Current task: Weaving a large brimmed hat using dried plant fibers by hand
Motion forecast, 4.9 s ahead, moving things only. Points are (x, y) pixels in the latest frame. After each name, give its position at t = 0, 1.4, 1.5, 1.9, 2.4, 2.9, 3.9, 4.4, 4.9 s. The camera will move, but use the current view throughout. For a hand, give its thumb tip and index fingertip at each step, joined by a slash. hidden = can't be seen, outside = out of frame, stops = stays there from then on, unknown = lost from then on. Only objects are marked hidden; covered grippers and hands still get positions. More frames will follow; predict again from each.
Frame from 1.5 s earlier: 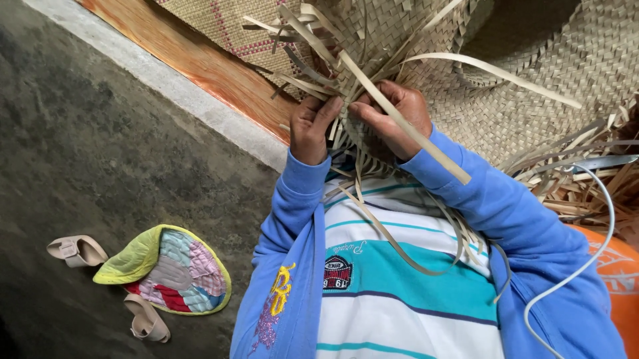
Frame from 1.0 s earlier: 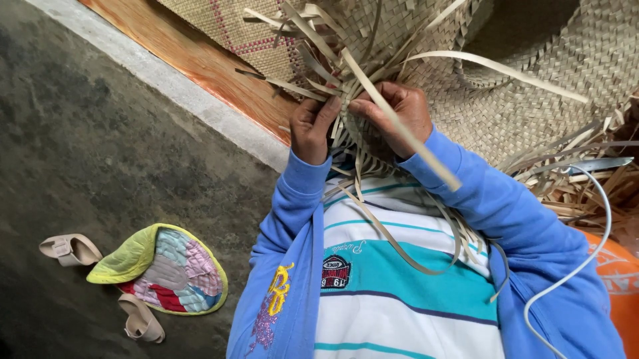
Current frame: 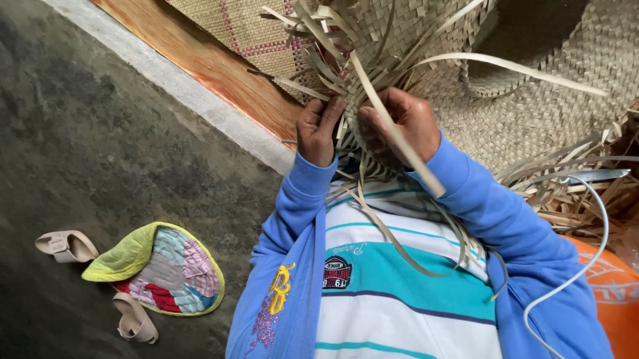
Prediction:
wide-brimmed woven straw hat: (499, 76) outside outside (418, 6) (418, 6) (414, 10) outside outside outside
left hand: (340, 99)/(345, 108) (338, 100)/(341, 99) (337, 101)/(338, 100) (326, 103)/(331, 109) (333, 100)/(339, 99) (330, 101)/(334, 101) (311, 107)/(304, 101) (311, 95)/(301, 90) (315, 95)/(313, 88)
right hand: (358, 111)/(362, 112) (332, 104)/(326, 102) (336, 97)/(330, 93) (338, 109)/(328, 107) (315, 93)/(310, 99) (309, 103)/(306, 109) (352, 116)/(342, 111) (371, 111)/(367, 107) (366, 113)/(364, 109)

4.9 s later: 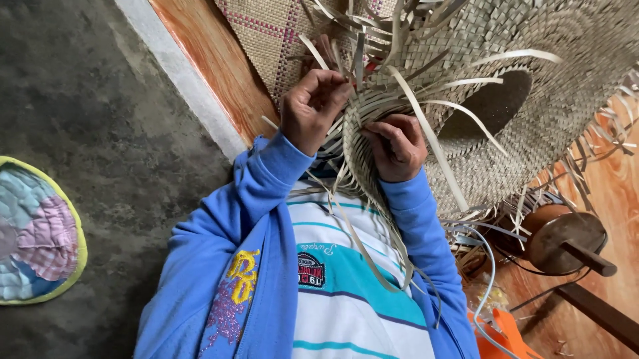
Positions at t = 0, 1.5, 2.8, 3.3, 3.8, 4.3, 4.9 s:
left hand: (349, 91)/(345, 84) (336, 67)/(333, 68) (322, 81)/(299, 65) (348, 113)/(341, 110) (350, 114)/(351, 113) (351, 110)/(350, 106) (354, 108)/(352, 104)
right hand: (365, 130)/(371, 125) (359, 129)/(357, 119) (366, 133)/(367, 122) (365, 135)/(360, 124) (357, 128)/(349, 122) (372, 121)/(368, 119) (361, 108)/(376, 99)

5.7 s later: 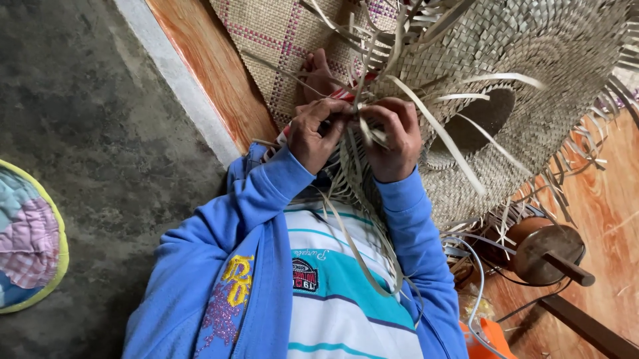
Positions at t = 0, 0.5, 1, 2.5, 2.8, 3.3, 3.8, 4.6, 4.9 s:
left hand: (349, 113)/(354, 111) (352, 112)/(354, 103) (353, 112)/(353, 101) (358, 113)/(352, 107) (361, 114)/(354, 104) (352, 110)/(343, 99) (334, 77)/(347, 101) (342, 107)/(342, 107) (344, 107)/(342, 110)
right hand: (361, 110)/(364, 108) (361, 114)/(368, 107) (357, 119)/(369, 112) (358, 134)/(352, 123) (357, 115)/(355, 103) (357, 118)/(357, 115) (359, 116)/(357, 119) (337, 128)/(351, 122) (338, 125)/(358, 122)

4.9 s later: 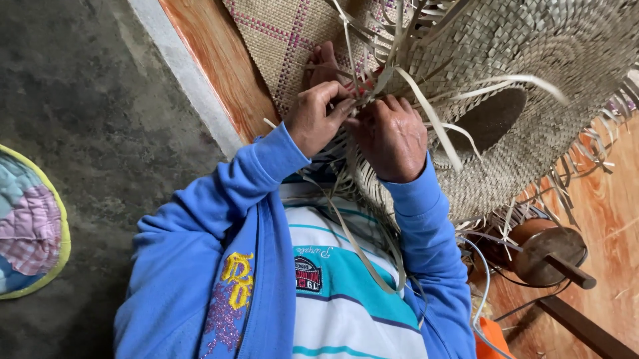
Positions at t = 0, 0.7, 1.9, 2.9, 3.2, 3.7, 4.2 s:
left hand: (354, 102)/(351, 105) (357, 105)/(355, 103) (356, 97)/(362, 97) (374, 98)/(373, 97) (374, 100)/(374, 92) (378, 91)/(372, 88) (374, 81)/(368, 84)
right hand: (346, 121)/(367, 119) (367, 102)/(377, 96) (369, 116)/(360, 110) (393, 97)/(381, 98) (388, 84)/(395, 79) (391, 103)/(383, 95) (380, 100)/(382, 95)

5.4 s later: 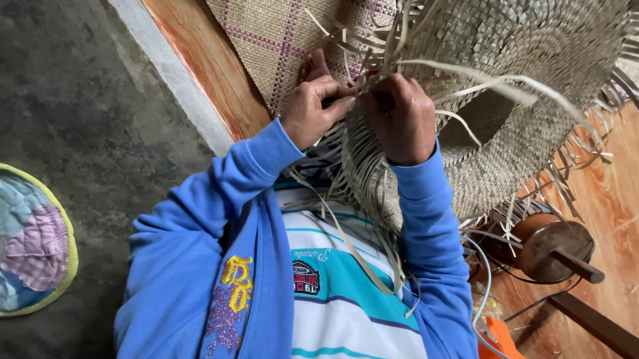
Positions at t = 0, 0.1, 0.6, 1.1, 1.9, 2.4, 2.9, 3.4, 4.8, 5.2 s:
left hand: (353, 101)/(355, 101) (353, 100)/(355, 100) (349, 100)/(358, 95) (348, 98)/(358, 94) (356, 98)/(362, 91) (366, 96)/(363, 101) (361, 94)/(363, 88) (367, 94)/(363, 97) (353, 73)/(363, 95) (341, 111)/(355, 100)
right hand: (365, 98)/(374, 94) (381, 90)/(385, 88) (363, 98)/(360, 89) (360, 109)/(357, 100) (370, 87)/(373, 87) (378, 118)/(366, 111) (386, 82)/(383, 84) (374, 89)/(374, 88) (371, 109)/(368, 108) (345, 122)/(366, 114)

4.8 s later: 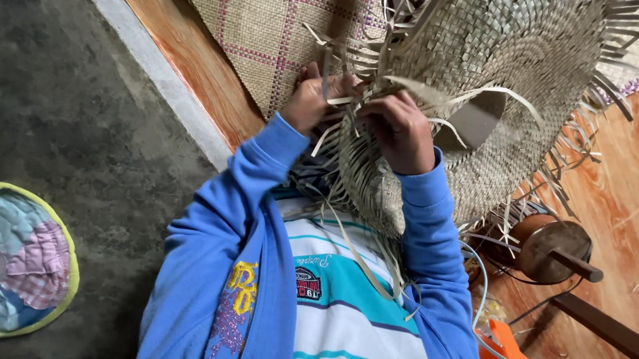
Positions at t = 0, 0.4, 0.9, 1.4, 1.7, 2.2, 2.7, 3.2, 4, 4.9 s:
left hand: (344, 79)/(356, 100) (335, 116)/(348, 105) (336, 93)/(332, 89) (304, 113)/(303, 68) (362, 98)/(357, 82) (348, 93)/(342, 97) (348, 99)/(346, 98) (345, 99)/(350, 96) (347, 101)/(356, 99) (350, 99)/(357, 97)
right hand: (363, 113)/(359, 112) (338, 127)/(359, 118) (360, 108)/(359, 100) (359, 107)/(361, 100) (361, 104)/(362, 96) (362, 101)/(363, 104) (385, 85)/(387, 83) (367, 105)/(351, 95) (358, 106)/(359, 103) (368, 100)/(366, 96)

